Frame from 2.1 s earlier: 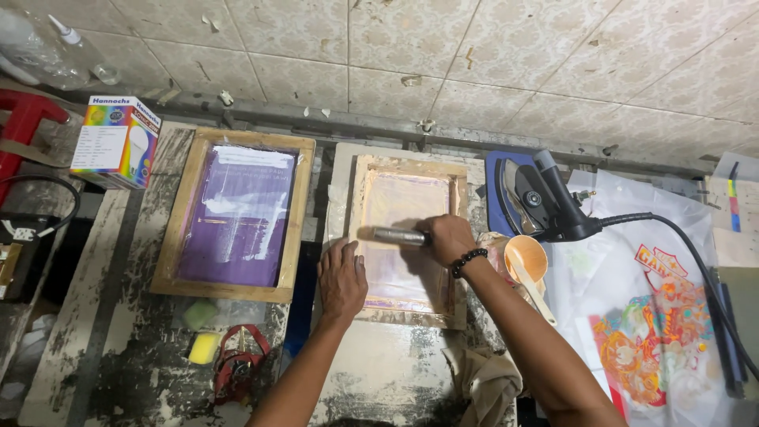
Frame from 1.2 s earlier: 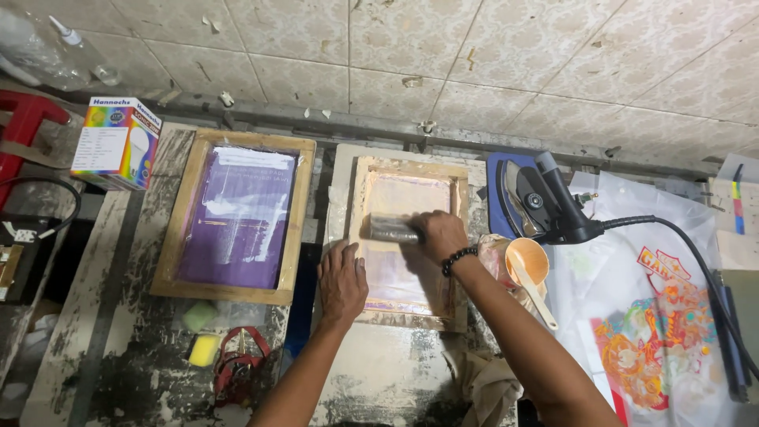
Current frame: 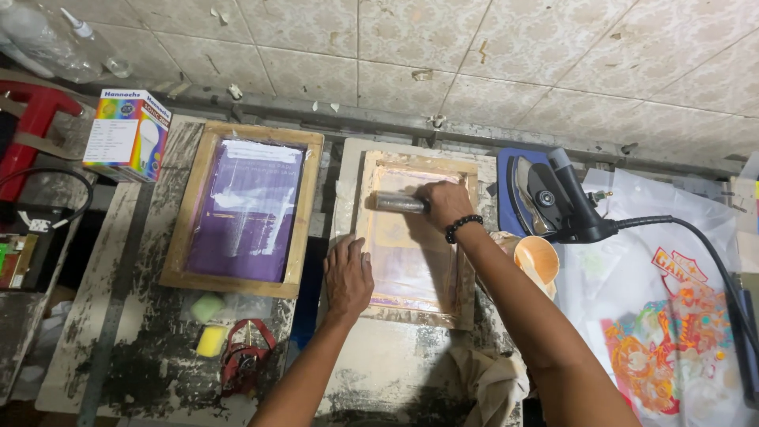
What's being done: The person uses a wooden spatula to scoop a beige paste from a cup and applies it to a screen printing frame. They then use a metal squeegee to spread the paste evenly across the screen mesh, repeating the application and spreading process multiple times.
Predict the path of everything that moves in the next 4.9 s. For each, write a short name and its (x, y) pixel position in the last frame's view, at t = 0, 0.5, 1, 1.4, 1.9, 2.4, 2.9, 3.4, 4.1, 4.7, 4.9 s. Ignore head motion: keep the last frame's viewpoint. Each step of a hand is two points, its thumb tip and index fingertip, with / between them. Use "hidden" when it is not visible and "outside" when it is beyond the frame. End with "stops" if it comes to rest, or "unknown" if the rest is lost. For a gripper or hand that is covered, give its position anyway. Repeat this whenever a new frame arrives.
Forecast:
metal squeegee: (402, 204) (407, 222) (408, 214) (401, 221) (406, 207) (414, 193) (405, 250) (407, 242) (411, 239) (408, 233) (411, 219)
right hand: (428, 209)/(421, 204) (431, 226)/(424, 222) (434, 219)/(426, 215) (429, 226)/(420, 220) (425, 212)/(419, 207) (440, 204)/(431, 197) (433, 259)/(427, 251) (431, 251)/(425, 243) (437, 251)/(429, 244) (423, 237)/(420, 237) (437, 228)/(428, 218)

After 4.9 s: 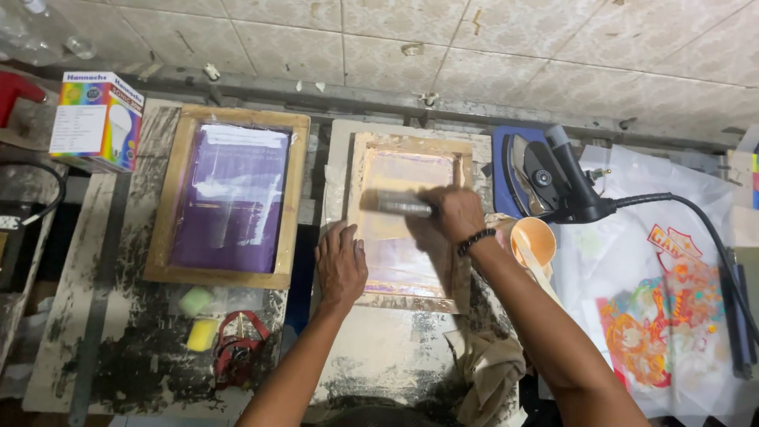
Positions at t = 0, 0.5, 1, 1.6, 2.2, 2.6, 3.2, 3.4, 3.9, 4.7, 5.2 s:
metal squeegee: (404, 204) (402, 232) (401, 213) (402, 206) (401, 203) (396, 171) (402, 191) (400, 216) (402, 170) (407, 205) (407, 196)
right hand: (432, 212)/(423, 203) (428, 247)/(423, 236) (418, 219)/(413, 216) (427, 219)/(421, 207) (418, 209)/(411, 202) (423, 184)/(415, 173) (427, 198)/(420, 192) (420, 219)/(414, 218) (425, 181)/(419, 170) (435, 216)/(430, 205) (431, 207)/(427, 197)

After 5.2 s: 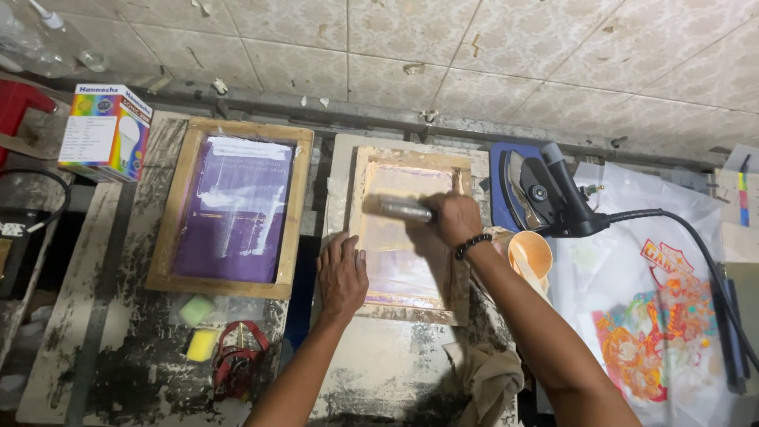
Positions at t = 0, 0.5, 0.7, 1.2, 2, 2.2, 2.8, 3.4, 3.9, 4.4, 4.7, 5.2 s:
metal squeegee: (406, 209) (401, 247) (407, 226) (407, 214) (400, 220) (395, 207) (405, 210) (400, 205) (398, 181) (403, 237) (401, 222) (409, 194)
right hand: (429, 220)/(425, 210) (429, 258)/(423, 248) (432, 238)/(426, 226) (433, 221)/(426, 214) (429, 228)/(424, 220) (412, 217)/(411, 213) (430, 218)/(428, 210) (420, 218)/(416, 211) (424, 188)/(418, 183) (433, 246)/(427, 237) (421, 238)/(414, 227) (435, 203)/(430, 194)

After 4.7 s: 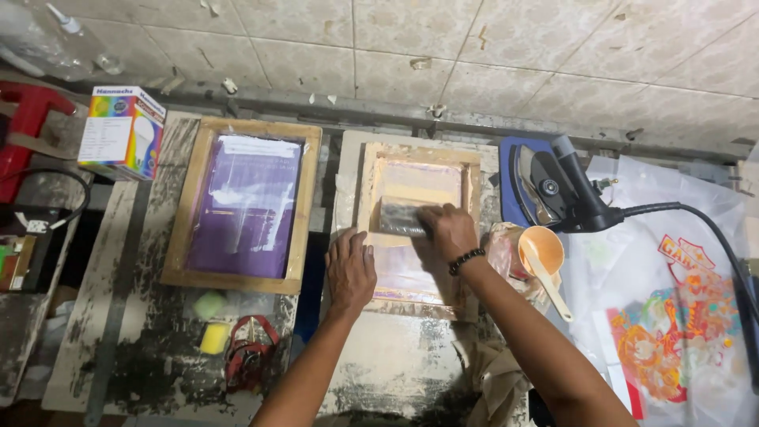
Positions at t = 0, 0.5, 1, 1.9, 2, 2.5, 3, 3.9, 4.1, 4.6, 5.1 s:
metal squeegee: (408, 218) (416, 190) (413, 246) (413, 190) (410, 204) (410, 211) (418, 195) (410, 228) (405, 201) (416, 184) (420, 224)
right hand: (428, 234)/(421, 223) (442, 198)/(437, 190) (446, 253)/(435, 246) (437, 199)/(432, 190) (435, 214)/(428, 205) (436, 223)/(429, 208) (443, 206)/(436, 193) (433, 244)/(427, 229) (421, 203)/(410, 199) (443, 193)/(434, 184) (440, 242)/(435, 225)

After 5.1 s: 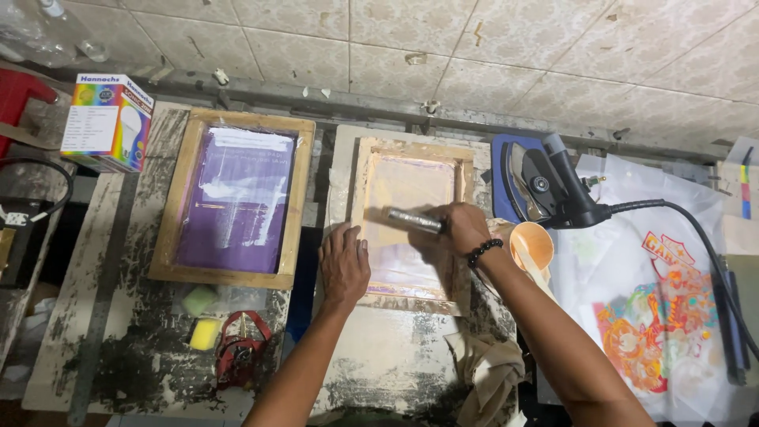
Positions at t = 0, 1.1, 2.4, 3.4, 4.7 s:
metal squeegee: (414, 221) (406, 235) (442, 180) (416, 177) (412, 233)
right hand: (433, 238)/(428, 221) (433, 250)/(430, 236) (440, 198)/(447, 180) (440, 188)/(434, 178) (414, 262)/(413, 261)

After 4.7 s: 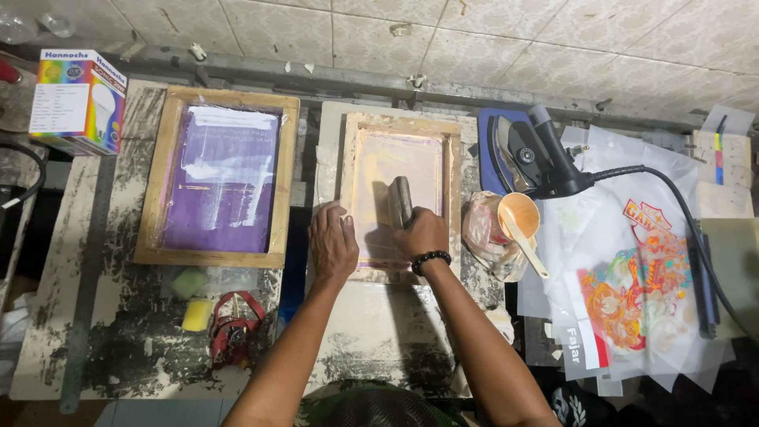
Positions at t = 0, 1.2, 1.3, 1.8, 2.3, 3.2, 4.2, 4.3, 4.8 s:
metal squeegee: (402, 204) (400, 205) (399, 205) (417, 190) (469, 174) (367, 215) (386, 227) (387, 227) (376, 202)
wooden spatula: (523, 244) (523, 244) (523, 244) (523, 244) (523, 244) (523, 244) (509, 214) (498, 209) (473, 271)
left hand: (348, 217)/(346, 213) (344, 218)/(344, 221) (344, 217)/(344, 222) (344, 214)/(343, 220) (377, 233)/(363, 227) (337, 208)/(341, 200) (360, 195)/(365, 201) (360, 194)/(366, 203) (351, 170)/(356, 185)
right hand: (405, 233)/(404, 232) (392, 225)/(393, 222) (392, 223)/(394, 219) (403, 194)/(413, 195) (479, 180)/(467, 178) (468, 279)/(462, 279) (536, 237)/(526, 229) (527, 231)/(516, 224) (505, 283)/(493, 268)

